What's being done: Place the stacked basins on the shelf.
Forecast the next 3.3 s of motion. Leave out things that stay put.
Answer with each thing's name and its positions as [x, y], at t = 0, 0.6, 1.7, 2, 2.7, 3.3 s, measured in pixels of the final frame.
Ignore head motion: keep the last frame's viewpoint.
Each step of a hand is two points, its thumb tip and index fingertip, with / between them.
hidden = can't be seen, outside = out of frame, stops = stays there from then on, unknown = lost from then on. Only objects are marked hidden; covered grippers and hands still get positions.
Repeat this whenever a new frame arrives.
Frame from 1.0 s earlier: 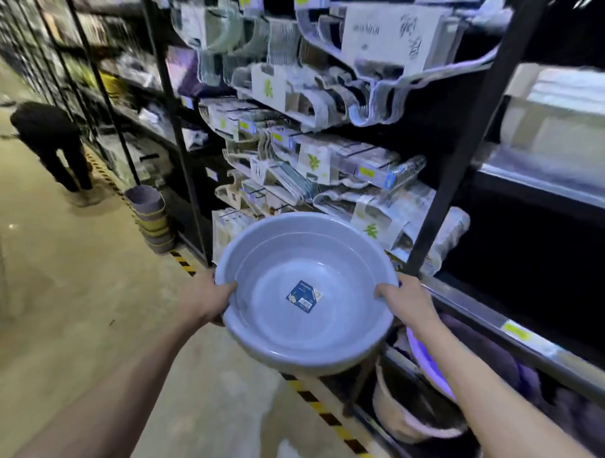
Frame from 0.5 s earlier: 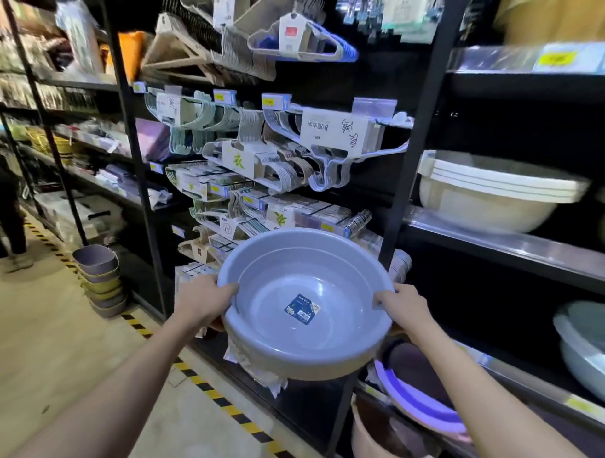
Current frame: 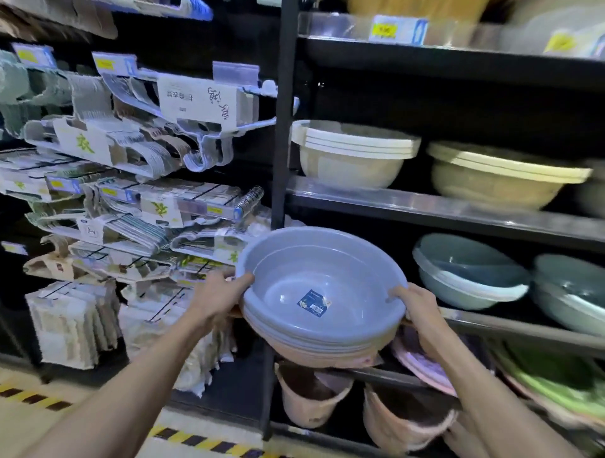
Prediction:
stack of blue and pink plastic basins: [321, 295] [381, 284] [364, 261] [364, 257] [366, 249] [361, 245]
left hand: [252, 278]/[253, 282] [332, 265]/[327, 268] [326, 234]/[324, 243] [331, 239]/[324, 245] [355, 258]/[330, 240] [348, 268]/[320, 248]
right hand: [389, 296]/[395, 301] [439, 290]/[436, 288] [414, 249]/[413, 255] [415, 251]/[406, 254] [382, 264]/[398, 254] [372, 272]/[389, 269]

